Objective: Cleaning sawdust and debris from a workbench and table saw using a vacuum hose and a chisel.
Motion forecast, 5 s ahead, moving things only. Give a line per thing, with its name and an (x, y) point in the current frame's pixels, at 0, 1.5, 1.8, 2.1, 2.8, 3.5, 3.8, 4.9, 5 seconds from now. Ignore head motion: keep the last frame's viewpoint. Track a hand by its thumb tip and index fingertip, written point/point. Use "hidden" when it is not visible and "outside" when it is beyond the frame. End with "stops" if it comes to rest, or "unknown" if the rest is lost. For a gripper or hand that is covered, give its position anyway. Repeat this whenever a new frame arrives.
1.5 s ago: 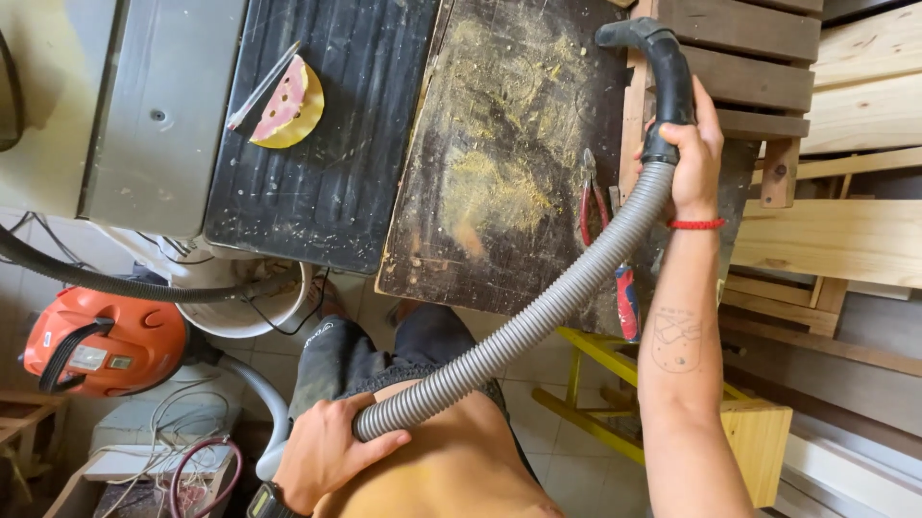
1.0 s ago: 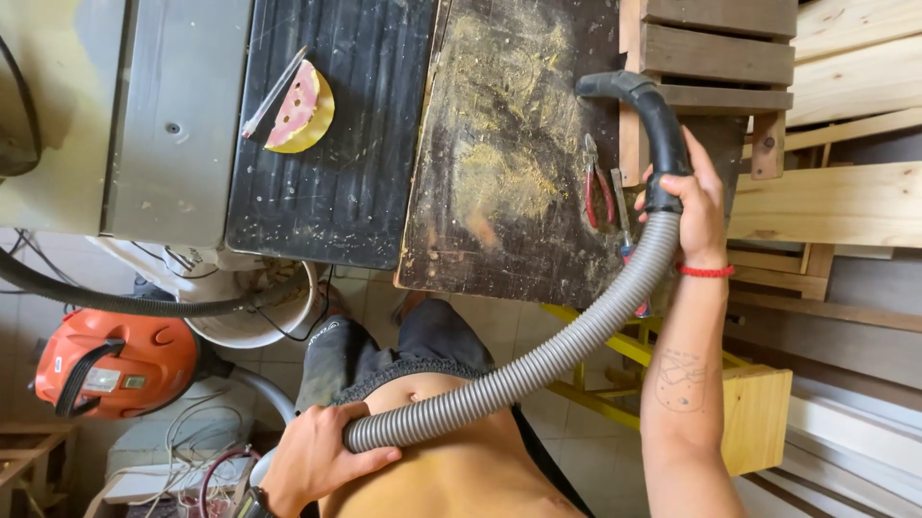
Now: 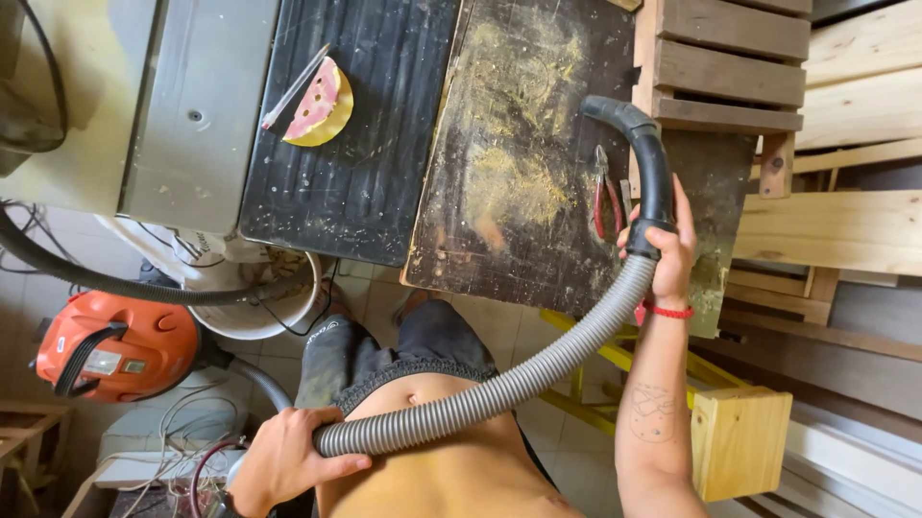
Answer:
grey ribbed vacuum hose with black nozzle: (555, 363) (554, 414) (528, 366) (514, 310) (541, 386) (514, 347) (514, 311) (479, 301) (489, 310)
left hand: (372, 460)/(341, 432) (346, 483)/(312, 450) (355, 470)/(324, 448) (383, 445)/(343, 446) (337, 483)/(312, 451) (338, 467)/(313, 432) (367, 447)/(330, 446) (372, 458)/(344, 443) (381, 466)/(335, 461)
right hand: (647, 229)/(669, 174) (638, 277)/(650, 217) (618, 213)/(635, 153) (599, 133)/(624, 75) (616, 220)/(621, 161) (597, 178)/(610, 118) (605, 110)/(616, 48) (550, 18)/(554, 16) (538, 8)/(543, 13)

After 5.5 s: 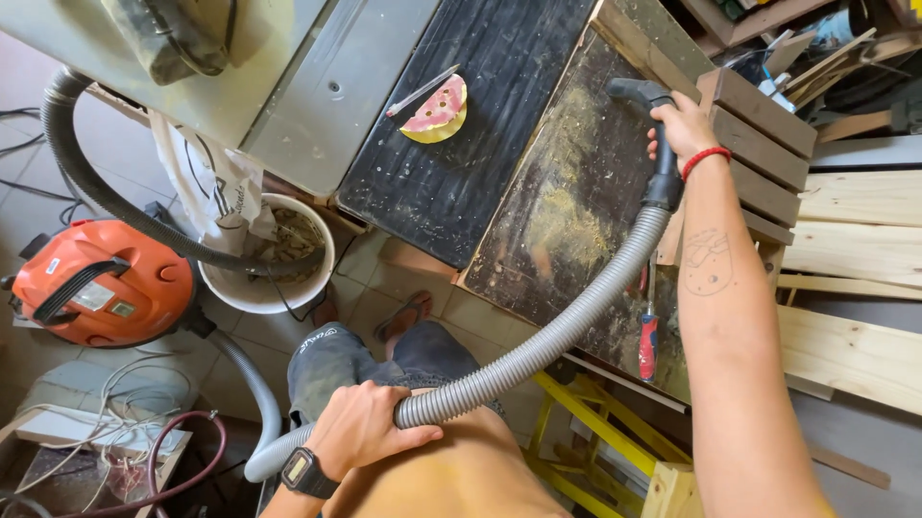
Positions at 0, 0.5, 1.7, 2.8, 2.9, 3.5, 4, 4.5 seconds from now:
grey ribbed vacuum hose with black nozzle: (572, 325) (578, 334) (597, 333) (591, 369) (593, 369) (574, 384) (586, 382) (586, 421)
left hand: (442, 431)/(393, 421) (439, 431)/(398, 412) (452, 437)/(408, 422) (425, 451)/(380, 427) (422, 452)/(377, 426) (402, 468)/(356, 440) (411, 461)/(366, 433) (410, 465)/(373, 430)
right hand: (658, 114)/(659, 100) (657, 122)/(662, 95) (647, 132)/(650, 95) (628, 145)/(620, 105) (642, 153)/(638, 116) (611, 149)/(607, 114) (654, 182)/(660, 151) (601, 185)/(593, 150)

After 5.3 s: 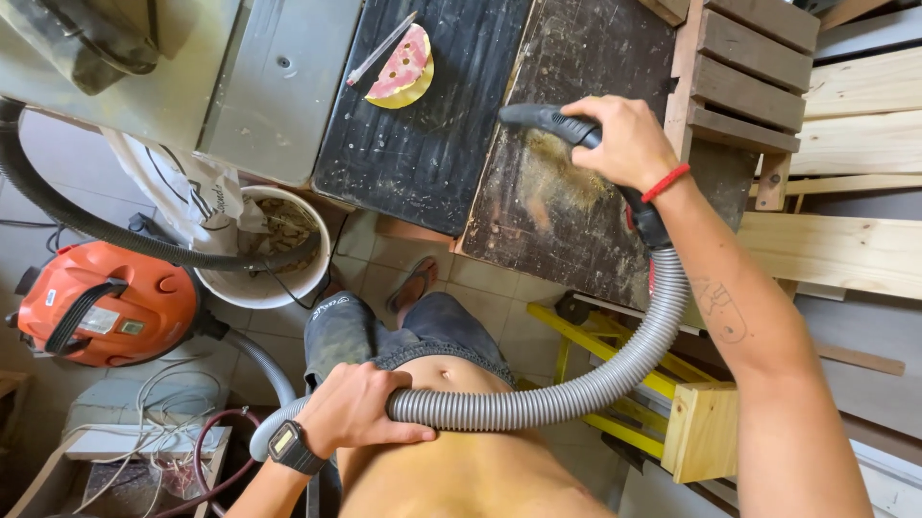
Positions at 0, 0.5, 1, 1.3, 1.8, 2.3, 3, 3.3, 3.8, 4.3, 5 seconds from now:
grey ribbed vacuum hose with black nozzle: (605, 384) (606, 378) (609, 387) (611, 385) (608, 385) (613, 390) (627, 403) (632, 405) (637, 399) (634, 415) (646, 420)
left hand: (435, 435)/(395, 403) (435, 431)/(392, 404) (438, 432)/(397, 401) (440, 434)/(398, 404) (440, 439)/(403, 405) (439, 440)/(405, 405) (441, 434)/(411, 397) (445, 433)/(421, 391) (443, 426)/(419, 389) (439, 432)/(408, 395) (450, 432)/(427, 393)
right hand: (581, 148)/(567, 112) (641, 152)/(642, 120) (618, 153)/(613, 117) (634, 148)/(627, 140) (633, 146)/(625, 140) (610, 154)/(604, 128) (614, 175)/(603, 149) (625, 182)/(615, 155) (686, 196)/(680, 186) (619, 196)/(612, 172) (680, 219)/(675, 202)

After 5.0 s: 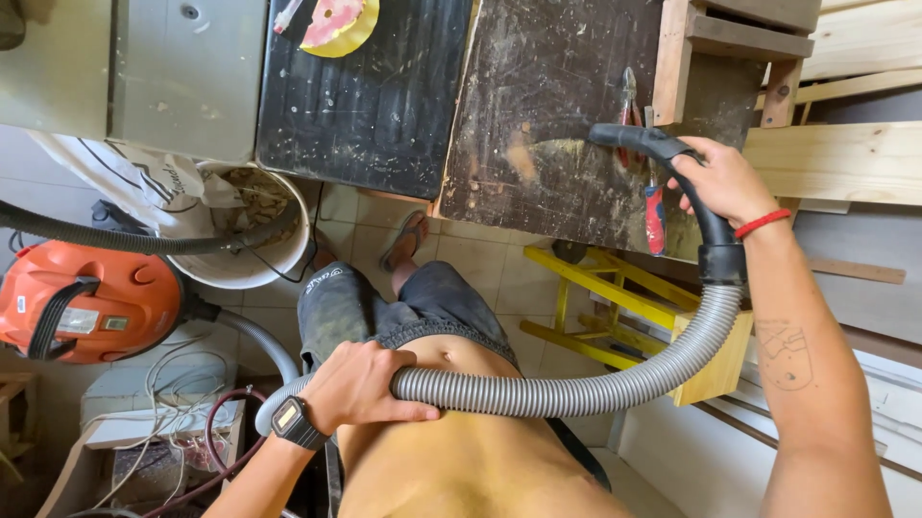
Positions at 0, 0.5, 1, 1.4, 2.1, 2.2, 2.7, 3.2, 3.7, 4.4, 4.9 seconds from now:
grey ribbed vacuum hose with black nozzle: (641, 384) (627, 420) (623, 449) (604, 467) (717, 419) (723, 421) (703, 394) (643, 335) (678, 386) (670, 356) (667, 326)
red-handled cutting pliers: (628, 115) (628, 115) (628, 115) (628, 115) (628, 115) (628, 115) (629, 112) (563, 110) (558, 113) stops
left hand: (439, 417)/(415, 373) (440, 421)/(408, 378) (422, 424)/(401, 377) (422, 432)/(402, 381) (554, 353)/(534, 338) (593, 294)/(573, 283) (599, 165)/(610, 150) (527, 176)/(529, 164) (522, 242)/(525, 227) (524, 142)/(518, 122) (526, 133)/(518, 127)
right hand: (675, 160)/(670, 139) (583, 218)/(573, 177) (648, 243)/(642, 213) (625, 270)/(624, 231) (748, 272)/(746, 243) (750, 274)/(748, 242) (745, 245)/(742, 209) (704, 155)/(708, 121) (696, 216)/(696, 188) (680, 184)/(673, 142) (660, 124)/(637, 80)

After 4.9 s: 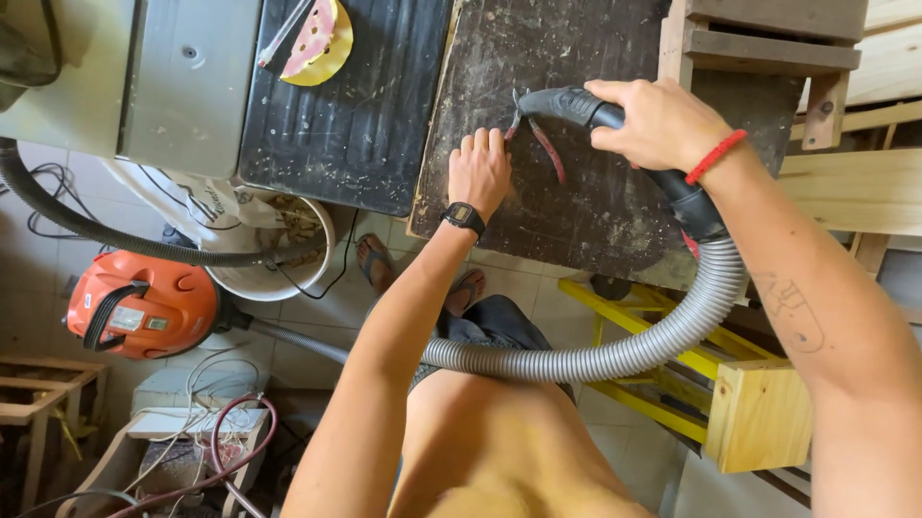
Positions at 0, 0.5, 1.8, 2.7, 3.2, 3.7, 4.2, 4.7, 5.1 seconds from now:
grey ribbed vacuum hose with black nozzle: (627, 357) (660, 363) (654, 460) (728, 459) (718, 459) (664, 456) (654, 427) (674, 452) (686, 437)
red-handled cutting pliers: (530, 132) (511, 117) (365, 106) (360, 112) stops
chisel with red and blue handle: (690, 242) (690, 242) (690, 242) (690, 242) (673, 223) (601, 162) (585, 142) stops
small worn grey-green sponge block: (708, 207) (708, 207) (708, 207) (677, 220) (659, 227) (612, 198) (559, 165) stops
left hand: (506, 152)/(496, 146) (504, 132)/(509, 149) (395, 138)/(387, 124) (676, 251)/(758, 209) (653, 232)/(689, 215) (600, 185)/(619, 179) (537, 185)/(602, 151) (564, 260)/(580, 246) (533, 301)/(537, 294)
right hand: (607, 133)/(591, 91) (702, 142)/(706, 74) (707, 297)/(711, 263) (864, 389)/(905, 359) (798, 363)/(801, 331) (721, 365)/(731, 324) (773, 340)/(782, 309) (781, 365)/(789, 331) (806, 339)/(813, 304)

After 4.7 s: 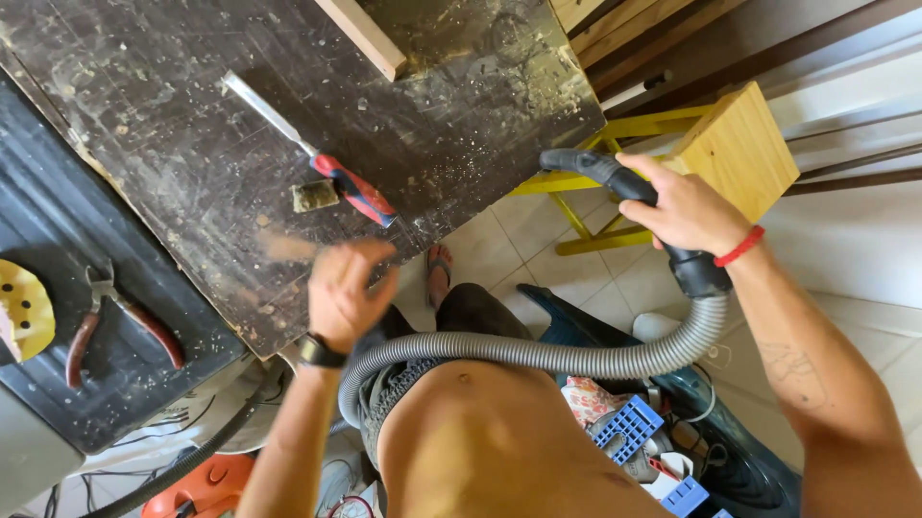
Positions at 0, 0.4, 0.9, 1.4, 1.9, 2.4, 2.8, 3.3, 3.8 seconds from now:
grey ribbed vacuum hose with black nozzle: (598, 361) (598, 341) (601, 307) (598, 297) (592, 253) (594, 215) (556, 147) (561, 191) (604, 231)
left hand: (393, 270)/(390, 252) (403, 324)/(402, 315) (391, 329)/(388, 320) (386, 337)/(381, 327) (389, 332)/(383, 323) (414, 323)/(386, 302) (413, 320)/(392, 307) (419, 331)/(397, 320) (412, 334)/(392, 324)
right hand: (628, 210)/(622, 162) (627, 172)/(616, 124) (639, 126)/(629, 82) (623, 99)/(612, 48) (614, 51)/outside outside outside outside (540, 76)/(502, 34)

